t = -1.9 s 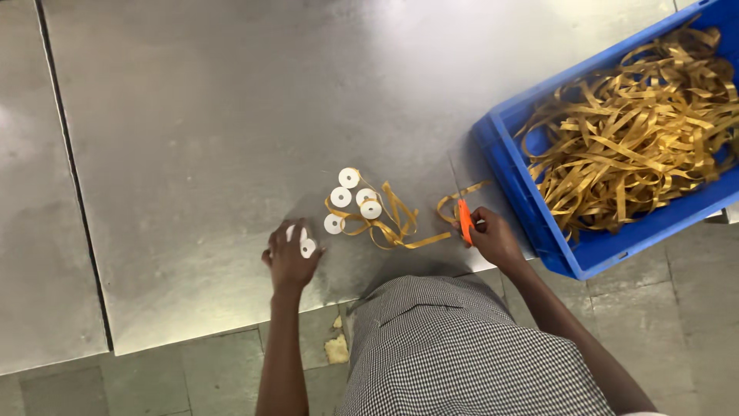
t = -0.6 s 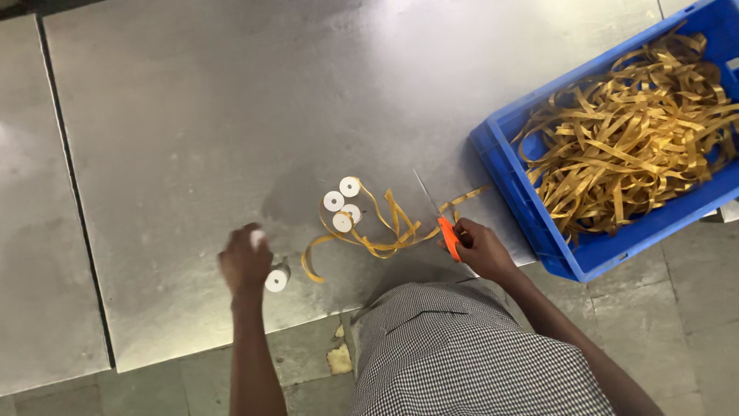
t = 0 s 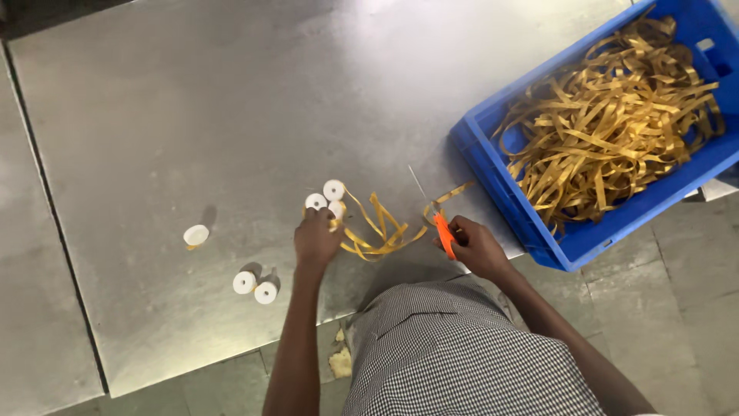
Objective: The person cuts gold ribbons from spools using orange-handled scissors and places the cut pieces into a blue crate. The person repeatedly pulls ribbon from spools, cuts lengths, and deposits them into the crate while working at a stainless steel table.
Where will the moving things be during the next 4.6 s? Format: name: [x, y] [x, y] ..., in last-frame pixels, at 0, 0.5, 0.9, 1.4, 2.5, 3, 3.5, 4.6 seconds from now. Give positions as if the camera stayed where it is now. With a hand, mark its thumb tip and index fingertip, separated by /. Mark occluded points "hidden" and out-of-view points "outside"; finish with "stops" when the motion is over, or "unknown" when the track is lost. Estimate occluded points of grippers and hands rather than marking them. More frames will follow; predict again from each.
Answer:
orange-handled scissors: [438, 216] [416, 195] [479, 180] [563, 129] [620, 109] [625, 95] [625, 95] [391, 218]
white ribbon spool: [337, 208] [376, 179] [362, 196] [394, 240] [332, 278] hidden hidden [373, 285]
white ribbon spool: [331, 222] hidden hidden hidden hidden hidden hidden [434, 299]
left hand: [342, 224]/[331, 214] [369, 224]/[369, 212] [352, 227]/[356, 208] [348, 235]/[351, 213] [334, 255]/[331, 243] [330, 251]/[324, 238] [338, 262]/[319, 250] [378, 294]/[362, 217]
right hand: [435, 243]/[449, 240] [399, 238]/[400, 208] [435, 225]/[439, 207] [503, 171]/[504, 172] [564, 131]/[564, 137] [567, 122]/[572, 124] [560, 128]/[568, 124] [382, 257]/[384, 233]

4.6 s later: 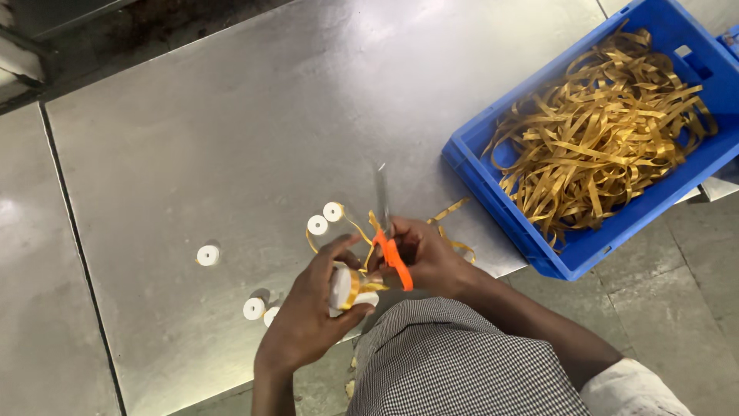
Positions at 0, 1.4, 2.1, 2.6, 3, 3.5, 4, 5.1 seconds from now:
orange-handled scissors: [383, 237] [435, 160] [392, 163] [439, 156] [416, 247] [393, 281] [400, 287] [390, 262]
white ribbon spool: [365, 300] [421, 187] [392, 187] [383, 200] [375, 211] stops
white ribbon spool: [344, 287] [277, 273] hidden hidden [336, 219] [329, 229] [332, 232] [357, 244]
left hand: [373, 310]/[355, 237] [292, 262]/[282, 258] [352, 245]/[349, 217] [383, 190]/[359, 164] [329, 190]/[332, 177] [316, 208]/[305, 171] [317, 211]/[304, 174] [345, 216]/[336, 180]
right hand: [377, 275]/[377, 251] [440, 185]/[448, 181] [410, 183]/[407, 174] [433, 190]/[441, 187] [428, 281]/[420, 273] [410, 313]/[404, 310] [419, 323]/[414, 316] [406, 295]/[404, 291]

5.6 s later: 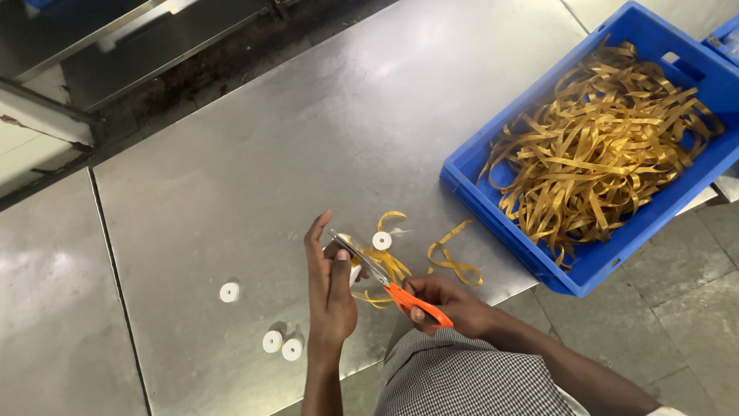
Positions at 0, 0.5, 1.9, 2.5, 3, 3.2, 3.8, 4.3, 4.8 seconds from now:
orange-handled scissors: [390, 287] [393, 286] [485, 217] [445, 236] [439, 238] [377, 232] [423, 211] [424, 315] [420, 303]
white ribbon spool: [327, 257] [327, 257] [327, 257] [327, 257] [317, 255] [334, 254] [337, 260] [341, 267] [371, 276]
white ribbon spool: [354, 273] [362, 276] [333, 249] [294, 325] stops
left hand: [343, 250]/[330, 215] [351, 255]/[337, 218] [350, 240]/[343, 221] [330, 286]/[302, 262] [326, 247]/[312, 244] [335, 243]/[325, 245] [331, 261]/[323, 258] [337, 281]/[332, 242] [368, 284]/[366, 219]
right hand: [410, 312]/[409, 315] [422, 304]/[403, 313] [482, 249]/[481, 241] [447, 262]/[450, 256] [430, 270]/[430, 257] [380, 270]/[374, 249] [416, 252]/[424, 239] [445, 355]/[440, 336] [437, 343]/[432, 323]

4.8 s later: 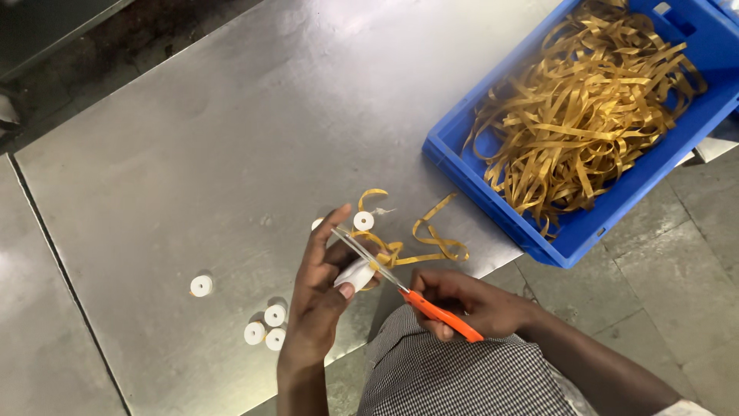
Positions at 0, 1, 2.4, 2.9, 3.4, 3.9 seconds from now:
orange-handled scissors: [409, 295] [412, 293] [409, 285] [457, 210] [446, 209] [434, 210]
white ribbon spool: [356, 276] [355, 284] [356, 297] [355, 259] [264, 287] [236, 304]
left hand: [352, 287]/[345, 210] [366, 277]/[383, 258] [377, 309]/[373, 273] [381, 246]/[379, 237] [285, 277]/[264, 264] [335, 240]/[313, 215]
right hand: [430, 339]/[422, 313] [432, 335]/[424, 311] [448, 315]/[423, 309] [485, 244]/[459, 251] [449, 238]/[452, 239] [433, 242]/[435, 233]

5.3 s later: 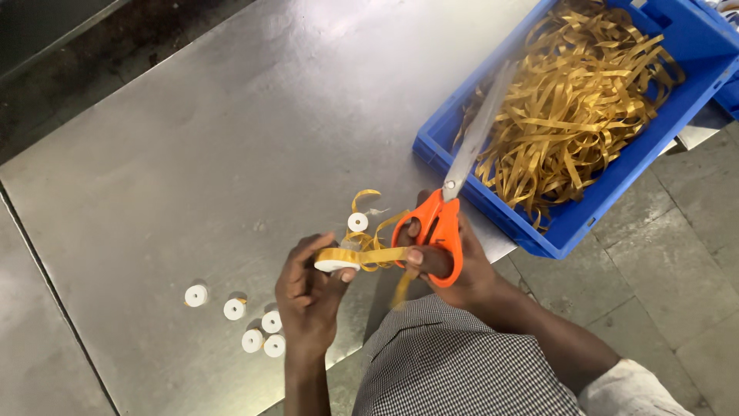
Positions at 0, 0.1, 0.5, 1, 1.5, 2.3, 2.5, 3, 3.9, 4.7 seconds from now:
orange-handled scissors: [448, 196] [453, 191] [458, 185] [463, 204] [460, 223] [466, 223] [466, 224] [483, 223] [465, 171] [442, 160]
white ribbon spool: [337, 261] [341, 265] [349, 278] [343, 280] [334, 278] [332, 286] [330, 285] [317, 278] [286, 306] [284, 273]
left hand: [352, 271]/[332, 239] [357, 274]/[340, 245] [370, 286]/[360, 263] [352, 282]/[353, 261] [337, 284]/[341, 259] [343, 283]/[340, 262] [341, 284]/[339, 262] [328, 279]/[325, 256] [312, 296]/[303, 277] [308, 258]/[293, 257]
right hand: [410, 255]/[418, 233] [413, 252]/[423, 229] [416, 250]/[424, 225] [415, 268]/[427, 241] [409, 285]/[425, 255] [412, 287]/[431, 257] [412, 286]/[433, 256] [414, 285]/[434, 255] [433, 219]/[445, 204] [434, 195]/[440, 181]

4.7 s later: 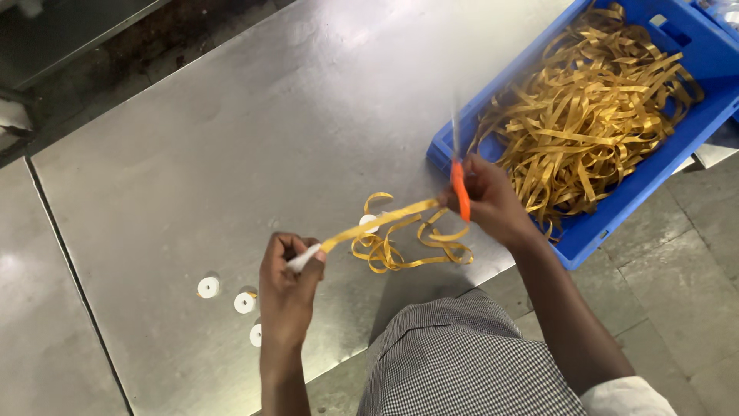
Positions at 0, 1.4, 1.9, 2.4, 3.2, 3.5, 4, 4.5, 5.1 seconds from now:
orange-handled scissors: [457, 165] [410, 263] [409, 265] [459, 202] [473, 203] [482, 209] [444, 217] stops
white ribbon spool: [305, 259] [356, 228] [350, 236] [253, 290] [337, 218] [366, 193] [346, 184] [284, 223] [278, 253]
white ribbon spool: [368, 223] [368, 223] [368, 223] [368, 223] [368, 223] [368, 223] [357, 229] [341, 261] [328, 255]
bunch of gold ribbon strips: [382, 252] [382, 252] [382, 252] [382, 252] [382, 252] [382, 252] [382, 252] [361, 254] [364, 263]
left hand: [323, 252]/[308, 250] [360, 236]/[356, 205] [351, 240]/[348, 210] [271, 288]/[236, 269] [332, 218]/[328, 201] [376, 225]/[362, 183] [367, 235]/[340, 187] [346, 263]/[293, 216] [308, 255]/[274, 243]
right hand: [447, 199]/[455, 186] [430, 307]/[409, 288] [426, 307]/[420, 289] [459, 231]/[458, 228] [470, 232]/[476, 228] [474, 234]/[485, 233] [449, 238]/[461, 226] [402, 256]/[400, 217] [373, 255]/[384, 266]

